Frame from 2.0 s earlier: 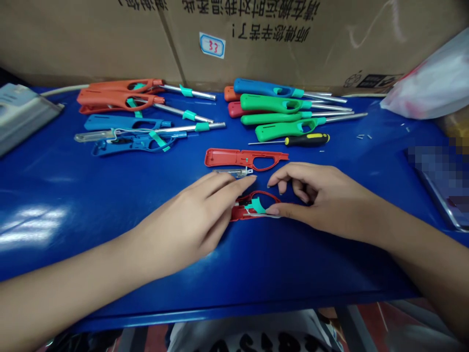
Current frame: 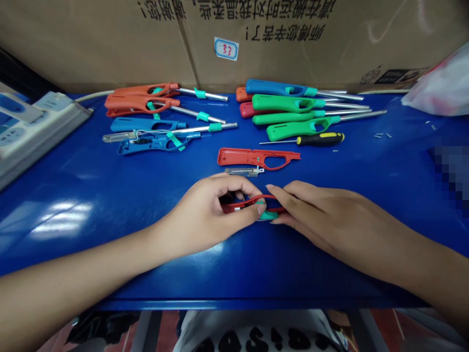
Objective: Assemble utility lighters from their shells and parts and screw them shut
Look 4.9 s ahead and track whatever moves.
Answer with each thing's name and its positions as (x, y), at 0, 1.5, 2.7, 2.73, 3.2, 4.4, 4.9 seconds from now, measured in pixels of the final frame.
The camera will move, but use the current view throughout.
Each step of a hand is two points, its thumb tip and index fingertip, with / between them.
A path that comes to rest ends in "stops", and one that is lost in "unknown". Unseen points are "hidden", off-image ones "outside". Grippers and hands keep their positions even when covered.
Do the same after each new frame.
left hand: (266, 207)/(264, 206) (249, 205)/(283, 194) (257, 207)/(266, 201) (257, 207)/(266, 201) (259, 209)/(267, 202) stops
right hand: (287, 214)/(269, 191) (278, 197)/(273, 211) (282, 204)/(281, 196) (282, 204)/(282, 197) (285, 200)/(287, 209) (292, 208)/(287, 220) (307, 213)/(293, 222)

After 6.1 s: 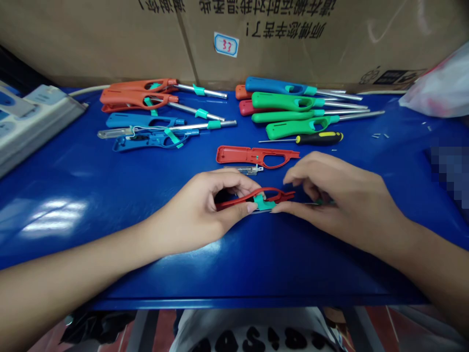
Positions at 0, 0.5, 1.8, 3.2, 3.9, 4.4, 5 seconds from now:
red lighter body with green trigger and metal nozzle: (256, 199) (258, 199) (260, 191) (259, 191) (259, 191) (260, 191) (264, 192)
left hand: (259, 205)/(264, 201) (259, 206)/(273, 200) (251, 204)/(265, 190) (253, 205)/(259, 201) (251, 207)/(260, 199) (251, 209)/(260, 201) (254, 214)/(266, 202)
right hand: (279, 204)/(284, 189) (275, 205)/(271, 198) (312, 196)/(310, 197) (285, 196)/(284, 200) (286, 204)/(289, 211) (285, 194)/(283, 195) (283, 195)/(280, 202)

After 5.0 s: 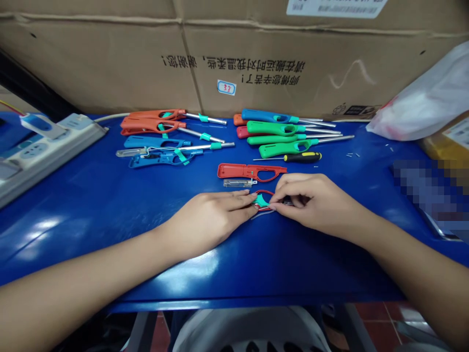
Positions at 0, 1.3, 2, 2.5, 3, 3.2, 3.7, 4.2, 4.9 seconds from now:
clear fuel tank: (239, 183) (239, 186) (240, 197) (244, 197) (247, 200) (247, 201) (249, 203) (251, 207) (257, 206)
left hand: (250, 219)/(260, 211) (234, 188)/(242, 185) (238, 186)/(246, 200) (247, 191)/(256, 196) (247, 193)/(256, 201) (248, 194)/(256, 203) (251, 198)/(256, 208) (251, 207)/(262, 209) (253, 207)/(264, 202)
right hand: (274, 204)/(272, 211) (272, 215)/(268, 215) (275, 213)/(268, 214) (274, 202)/(270, 202) (273, 203)/(269, 208) (272, 204)/(269, 209) (272, 205)/(270, 212) (272, 208)/(272, 217) (274, 198)/(272, 207)

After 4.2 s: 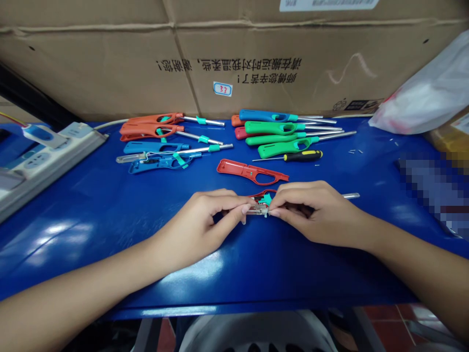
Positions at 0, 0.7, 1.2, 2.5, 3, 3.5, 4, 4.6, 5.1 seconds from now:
left hand: (250, 210)/(262, 212) (252, 210)/(264, 204) (252, 203)/(260, 205) (253, 202)/(254, 213) (252, 204)/(258, 210) (250, 203)/(259, 204) (243, 205)/(254, 205) stops
right hand: (272, 209)/(273, 219) (274, 200)/(273, 209) (275, 202)/(274, 210) (272, 203)/(269, 208) (274, 205)/(268, 207) (273, 202)/(269, 206) (277, 199)/(269, 197) (277, 196)/(269, 196) (277, 195)/(269, 197)

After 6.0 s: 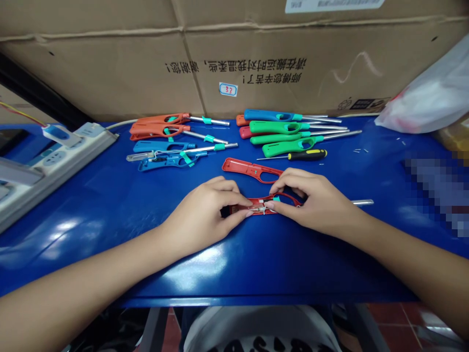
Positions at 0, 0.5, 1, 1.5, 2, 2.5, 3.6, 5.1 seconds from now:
red lighter cover shell: (254, 170) (254, 170) (254, 170) (254, 170) (254, 170) (254, 170) (261, 184) (261, 195)
clear fuel tank: (251, 209) (250, 210) hidden hidden hidden (244, 202) (242, 204) hidden
left hand: (251, 211)/(258, 207) (252, 210)/(258, 199) (251, 217)/(268, 206) (246, 214)/(263, 201) (247, 211)/(264, 199) (238, 199)/(237, 195) (241, 198)/(245, 179) (240, 210)/(246, 194)
right hand: (270, 202)/(271, 196) (281, 183)/(283, 188) (303, 205)/(304, 207) (288, 202)/(295, 200) (297, 187)/(300, 193) (298, 199)/(301, 200) (287, 186)/(282, 177) (280, 200)/(277, 188)

